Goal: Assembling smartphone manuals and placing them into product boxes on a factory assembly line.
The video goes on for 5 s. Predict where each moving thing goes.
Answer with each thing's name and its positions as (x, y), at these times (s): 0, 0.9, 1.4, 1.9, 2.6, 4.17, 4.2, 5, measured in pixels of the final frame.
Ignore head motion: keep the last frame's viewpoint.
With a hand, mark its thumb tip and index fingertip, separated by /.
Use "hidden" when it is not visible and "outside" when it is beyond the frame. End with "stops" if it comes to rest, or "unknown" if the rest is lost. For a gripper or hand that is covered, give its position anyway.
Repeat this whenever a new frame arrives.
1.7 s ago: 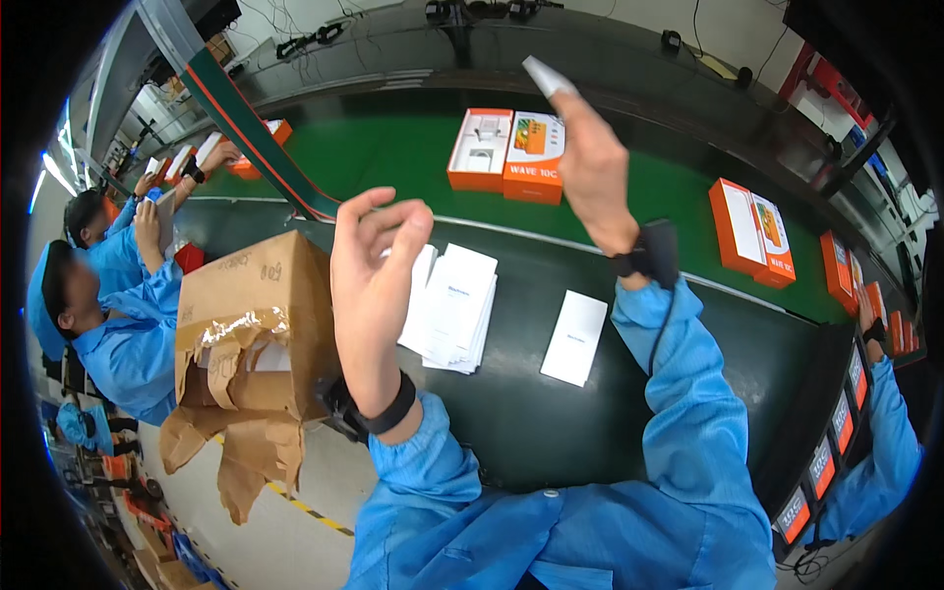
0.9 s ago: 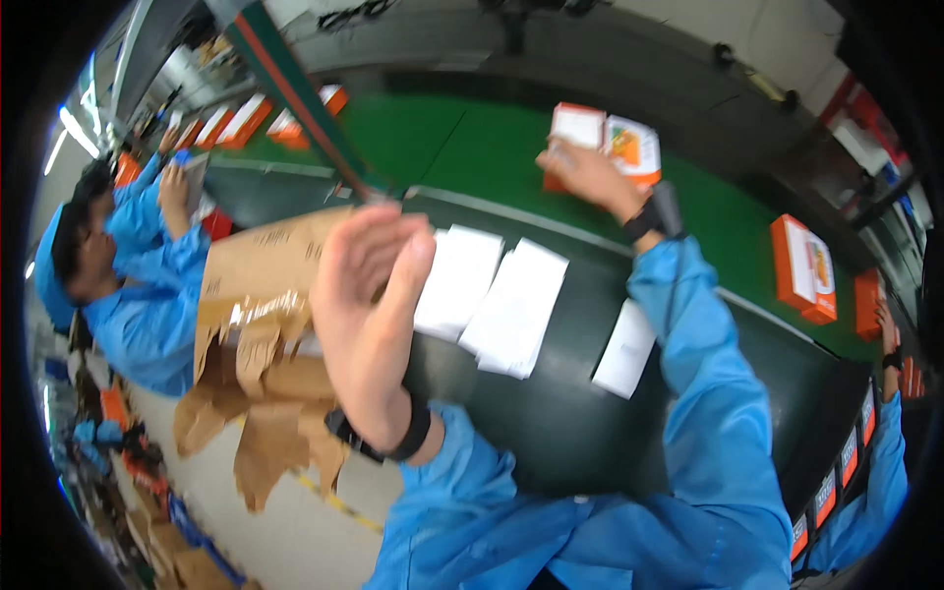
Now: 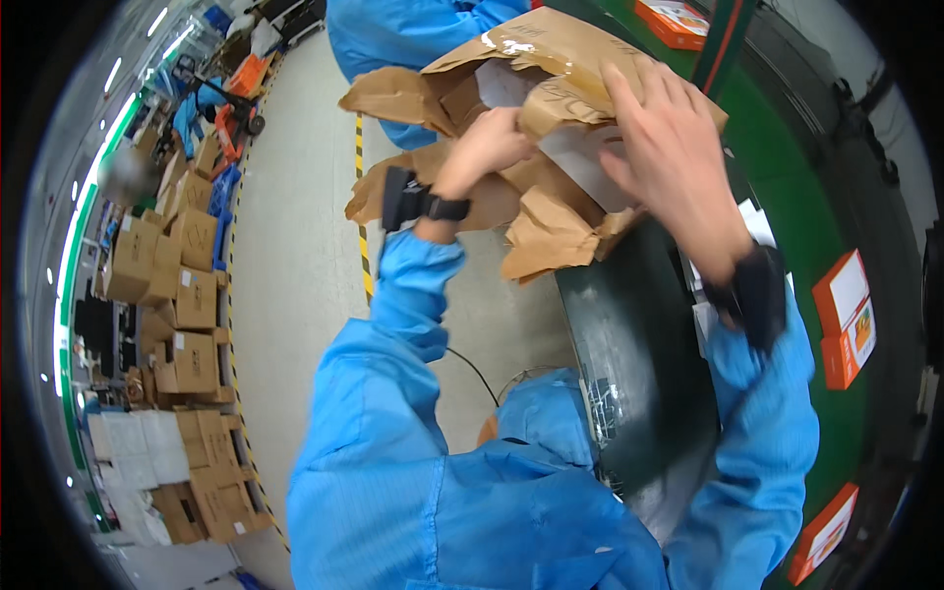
torn brown cardboard box: (553, 133) (551, 120) (551, 119) (606, 113) (646, 126) (720, 210) stops
thick stack of white manuals: hidden hidden (508, 78) (525, 88) (550, 104) (751, 422) stops
left hand: (532, 137)/(524, 136) (573, 105)/(582, 134) (528, 58)/(534, 61) (550, 39)/(540, 46) (530, 92)/(526, 101) (749, 418)/(765, 386) (749, 418)/(764, 388) (752, 393)/(760, 371)
right hand: (605, 140)/(615, 88) (616, 32)/(630, 34) (609, 39)/(620, 35) (657, 54)/(654, 43) (694, 80)/(701, 79) (732, 428)/(775, 413) (730, 427)/(775, 409) (730, 423)/(769, 403)

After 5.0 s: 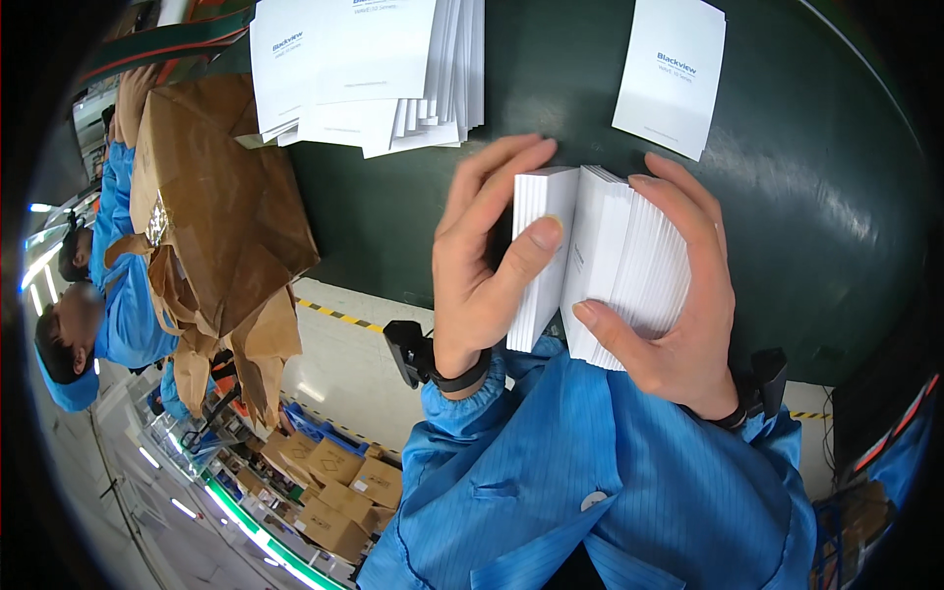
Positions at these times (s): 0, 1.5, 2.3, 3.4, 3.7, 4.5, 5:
thick stack of white manuals: (622, 268) (644, 294) (633, 283) (723, 308) (742, 315) (779, 320) (780, 323)
small batch of white manuals: (538, 254) (682, 43) (682, 43) (682, 43) (682, 43) (682, 43) hidden
small batch of white manuals: hidden hidden (577, 261) (628, 258) (638, 252) (696, 171) (699, 62)
left hand: (557, 226)/(540, 147) (721, 157)/(654, 72) (588, 260)/(563, 202) (576, 275)/(552, 214) (641, 295)/(567, 231) (758, 176)/(672, 94) (786, 209)/(763, 160)
right hand: (587, 305)/(627, 183) (579, 307)/(635, 188) (567, 315)/(627, 197) (699, 321)/(749, 237) (723, 328)/(782, 251) (746, 335)/(805, 266) (738, 328)/(813, 254)

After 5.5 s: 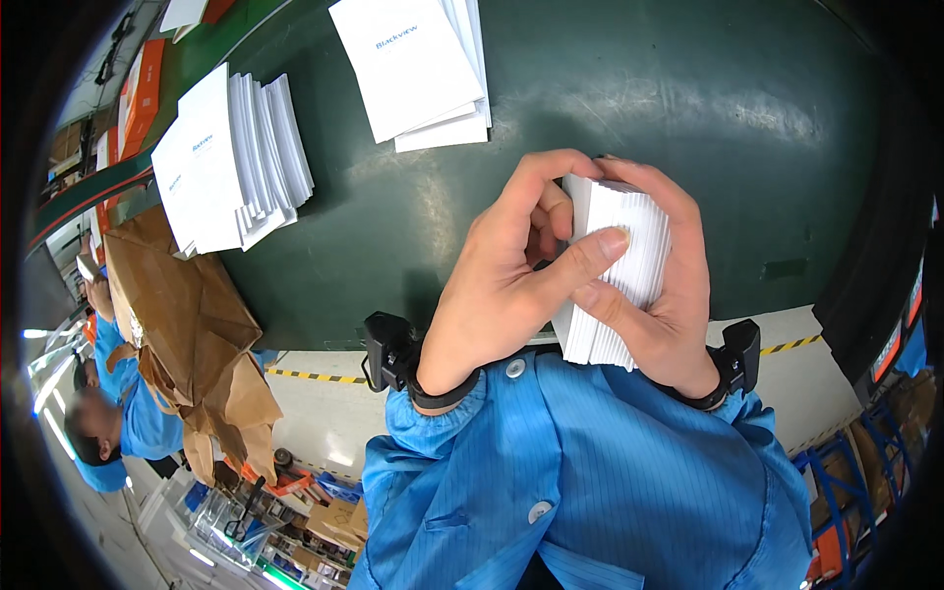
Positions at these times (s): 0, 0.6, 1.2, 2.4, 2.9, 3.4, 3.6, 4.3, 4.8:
small batch of white manuals: hidden (563, 264) (525, 247) (390, 46) stops
small batch of white manuals: hidden hidden hidden hidden (543, 282) (505, 276) (507, 275) (148, 332) hidden
left hand: (610, 243)/(584, 174) (576, 240)/(561, 171) (510, 234)/(484, 195) (593, 280)/(550, 182) (572, 278)/(556, 188) (501, 252)/(501, 192) (512, 235)/(498, 196) (350, 420)/(336, 452) (125, 483)/(111, 442)
right hand: (571, 280)/(616, 165) (583, 282)/(626, 165) (602, 267)/(629, 169) (549, 310)/(589, 136) (554, 309)/(572, 152) (585, 291)/(590, 163) (603, 280)/(593, 168) (618, 283)/(610, 177) (638, 266)/(612, 171)

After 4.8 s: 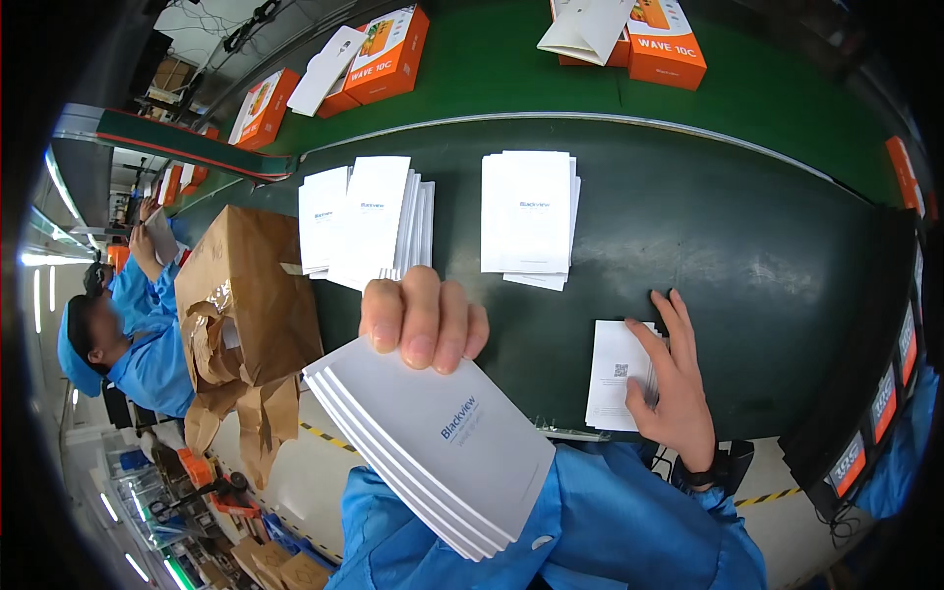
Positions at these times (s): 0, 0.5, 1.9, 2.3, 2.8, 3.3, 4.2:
small batch of white manuals: (440, 440) (525, 315) (534, 209) stops
white paper sleeve: (587, 27) (587, 27) (692, 10) outside hidden hidden hidden
white Blackview manual: hidden hidden (523, 188) (458, 120) (730, 101) (641, 93) hidden
left hand: (342, 380)/(369, 351) (440, 298)/(460, 241) (507, 203)/(467, 207) (390, 142)/(413, 151) (429, 14)/outside (411, 129)/outside (593, 67)/outside
right hand: (637, 379)/(632, 320) (589, 343)/(542, 316) (706, 13)/outside (716, 58)/(710, 14) (784, 140)/(671, 61) (671, 111)/(646, 44) (582, 73)/outside

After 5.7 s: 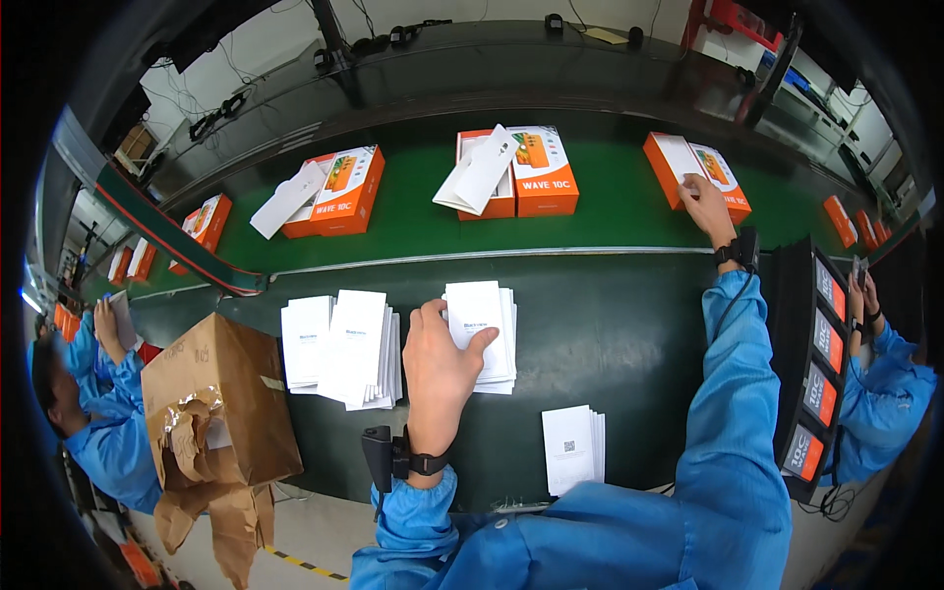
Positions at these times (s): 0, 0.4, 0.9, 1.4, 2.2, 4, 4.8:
white paper sleeve: (680, 159) (689, 152) (719, 192) (719, 192) (719, 192) hidden hidden
white paper sleeve: (476, 170) (476, 170) (512, 184) (216, 488) (360, 515) (443, 455) (487, 342)
white Blackview manual: (475, 324) (476, 322) (434, 299) (442, 287) (461, 306) hidden hidden
left hand: (481, 330)/(433, 304) (481, 329)/(436, 312) (404, 290)/(410, 293) (414, 304)/(369, 234) (377, 314)/(321, 245) (510, 327)/(466, 271) (486, 276)/(488, 268)
right hand: (674, 180)/(679, 176) (679, 169)/(689, 164) (508, 149)/(514, 133) (463, 278)/(442, 266) (473, 314)/(496, 286) (507, 272)/(547, 212) (569, 277)/(564, 252)

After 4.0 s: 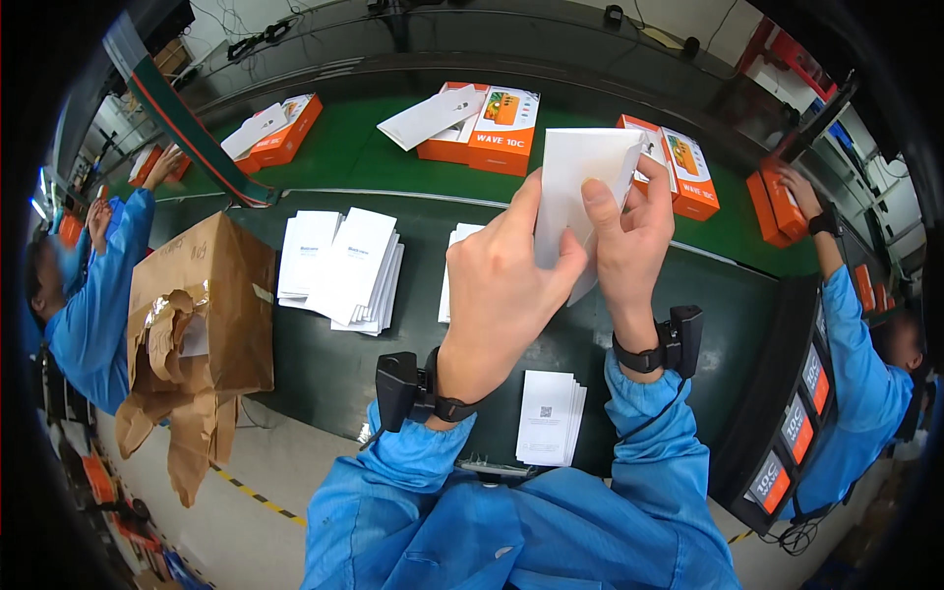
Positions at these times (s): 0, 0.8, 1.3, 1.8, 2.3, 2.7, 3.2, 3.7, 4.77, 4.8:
white paper sleeve: (584, 199) (577, 188) (694, 141) (757, 216) stops
white paper sleeve: (431, 117) (431, 117) (431, 117) (431, 117) (416, 116) (390, 153) (493, 211) (557, 217) (541, 239) (540, 235)
white Blackview manual: hidden hidden (496, 250) (480, 264) (383, 196) (509, 201) (599, 197) (533, 236) hidden hidden
left hand: (561, 233)/(536, 170) (538, 197)/(537, 195) (511, 264)/(460, 220) (473, 263)/(439, 254) (336, 182)/(354, 176) (481, 196)/(354, 115) (448, 218)/(435, 156) (506, 217)/(457, 161) (530, 242)/(494, 200) (529, 241)/(493, 202)
right hand: (575, 178)/(611, 148) (607, 224)/(607, 203) (676, 166)/(679, 165) (584, 100)/(601, 104) (485, 136)/(481, 129) (530, 198)/(501, 188) (619, 174)/(602, 177) (542, 243)/(557, 232) (537, 216)/(584, 164) (536, 216)/(584, 165)

